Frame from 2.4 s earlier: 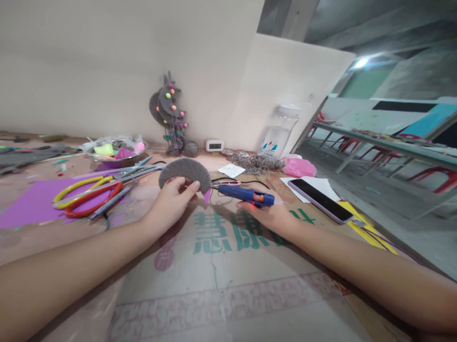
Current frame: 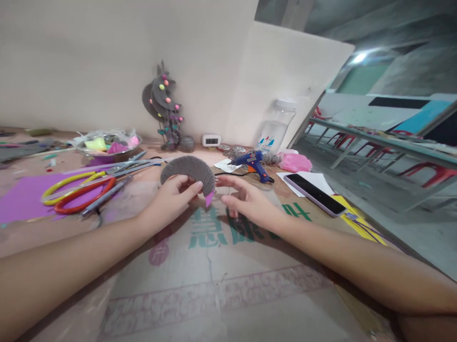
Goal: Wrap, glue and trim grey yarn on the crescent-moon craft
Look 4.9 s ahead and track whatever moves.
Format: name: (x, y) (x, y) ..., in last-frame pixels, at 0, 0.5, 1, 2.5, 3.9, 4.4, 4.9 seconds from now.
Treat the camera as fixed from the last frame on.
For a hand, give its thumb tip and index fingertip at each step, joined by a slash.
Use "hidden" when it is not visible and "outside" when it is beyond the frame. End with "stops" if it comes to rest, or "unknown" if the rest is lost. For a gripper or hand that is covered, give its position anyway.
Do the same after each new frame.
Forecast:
grey yarn-wrapped crescent moon: (191, 168) (195, 170) (197, 173) (197, 173) (206, 179) (205, 178) (203, 176)
left hand: (204, 181)/(199, 192) (207, 187)/(203, 198) (211, 190)/(204, 204) (209, 189)/(203, 202) (217, 208)/(204, 213) (216, 201)/(203, 214) (212, 195)/(202, 206)
right hand: (221, 197)/(216, 179) (219, 199)/(219, 203) (221, 196)/(224, 201) (224, 192)/(221, 202) (221, 196)/(229, 206) (221, 195)/(228, 205) (221, 197)/(225, 207)

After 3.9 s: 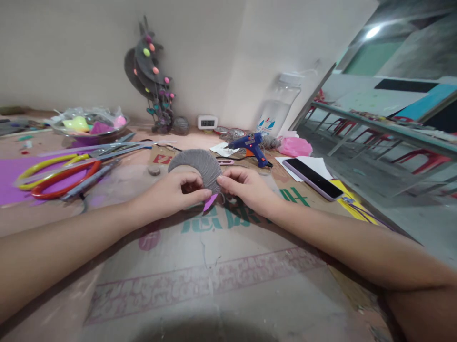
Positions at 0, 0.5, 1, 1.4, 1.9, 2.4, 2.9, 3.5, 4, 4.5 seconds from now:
grey yarn-wrapped crescent moon: (200, 161) (198, 159) (196, 157) (190, 155) stops
small thread snips: (226, 162) (226, 162) (226, 162) (222, 161) (212, 153) (224, 181) (215, 192) stops
left hand: (212, 191)/(199, 197) (210, 185)/(197, 198) (207, 178)/(195, 190) (201, 171)/(192, 187) (198, 171)/(190, 187) (199, 171)/(190, 188) (201, 174)/(191, 189) (201, 175)/(192, 191) stops
right hand: (217, 179)/(224, 190) (217, 178)/(224, 189) (216, 179)/(220, 191) (233, 162)/(226, 156) (219, 153)/(216, 155) (230, 185)/(218, 173) (222, 190)/(214, 186) (221, 193)/(216, 191) stops

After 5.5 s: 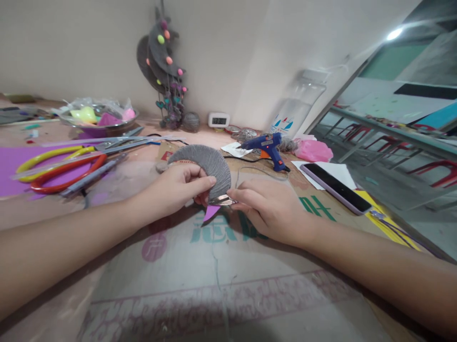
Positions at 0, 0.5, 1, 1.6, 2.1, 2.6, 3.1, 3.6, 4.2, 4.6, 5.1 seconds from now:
small thread snips: (226, 199) (226, 200) (228, 201) (226, 203) (226, 202) (238, 188) (235, 192) (233, 195) (235, 198) (234, 198) (236, 193)
right hand: (237, 202)/(231, 197) (237, 202)/(232, 201) (239, 201)/(232, 195) (236, 205)/(229, 199) (237, 205)/(231, 201) (246, 197)/(240, 185) (246, 195)/(239, 190) (245, 198)/(238, 194) (243, 200)/(236, 197) (244, 198)/(237, 198) (248, 197)/(240, 189)

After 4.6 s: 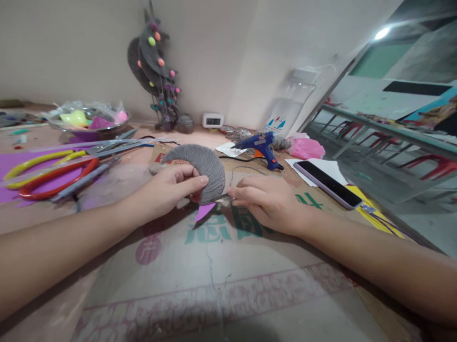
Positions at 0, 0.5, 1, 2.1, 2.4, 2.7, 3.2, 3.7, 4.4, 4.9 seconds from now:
small thread snips: (228, 198) (229, 193) (239, 182) (225, 199) (226, 200) (226, 201) (226, 200) (226, 200) (222, 201) (221, 202)
right hand: (237, 197)/(230, 197) (241, 196)/(233, 189) (246, 191)/(240, 178) (235, 200)/(229, 199) (235, 201)/(229, 200) (235, 201)/(229, 201) (236, 201)/(230, 199) (235, 203)/(229, 197) (233, 202)/(226, 199) (233, 202)/(228, 203)

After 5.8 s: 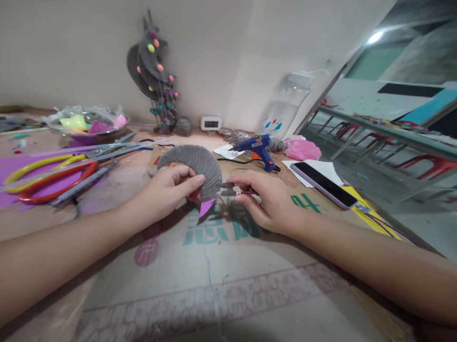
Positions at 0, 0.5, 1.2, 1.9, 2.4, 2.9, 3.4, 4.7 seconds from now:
grey yarn-wrapped crescent moon: (196, 158) (194, 153) (193, 154) (192, 153) (193, 154) (193, 154) (197, 169) (205, 181)
small thread snips: (231, 189) (229, 189) (229, 190) (231, 187) (229, 190) (228, 189) (232, 183) (236, 166)
left hand: (207, 177)/(199, 195) (205, 174)/(196, 189) (204, 175)/(195, 190) (204, 173)/(196, 189) (205, 174)/(197, 190) (205, 174)/(197, 190) (212, 190)/(193, 205) (201, 189)/(205, 172)
right hand: (237, 197)/(229, 183) (237, 193)/(230, 186) (237, 191)/(230, 189) (239, 191)/(230, 183) (238, 192)/(230, 186) (237, 191)/(229, 187) (238, 191)/(230, 178) (243, 171)/(237, 160)

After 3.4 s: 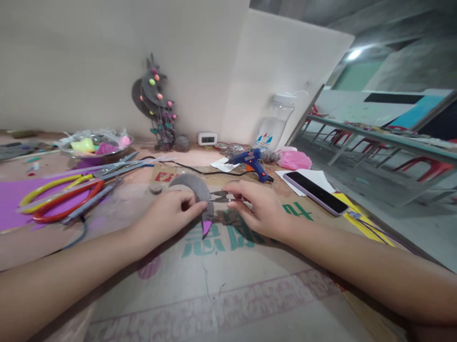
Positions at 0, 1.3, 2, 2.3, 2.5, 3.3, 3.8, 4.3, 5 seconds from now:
grey yarn-wrapped crescent moon: (194, 184) (202, 194) (187, 163) (191, 167) (192, 174) (200, 187) (206, 165) (192, 175) (185, 169)
small thread snips: (226, 196) (230, 179) (206, 213) (209, 223) (227, 207) hidden hidden hidden hidden
left hand: (208, 203)/(191, 217) (198, 202)/(202, 186) (176, 168)/(177, 171) (180, 170)/(180, 174) (182, 171)/(181, 179) (194, 183)/(194, 176) (204, 196)/(209, 192) (206, 196)/(192, 211) (201, 189)/(190, 206)
right hand: (231, 203)/(224, 192) (237, 183)/(231, 173) (210, 212)/(198, 210) (209, 222)/(225, 238) (227, 201)/(244, 216) (212, 202)/(222, 214) (228, 177)/(223, 190) (214, 189)/(216, 205) (213, 199)/(214, 206)

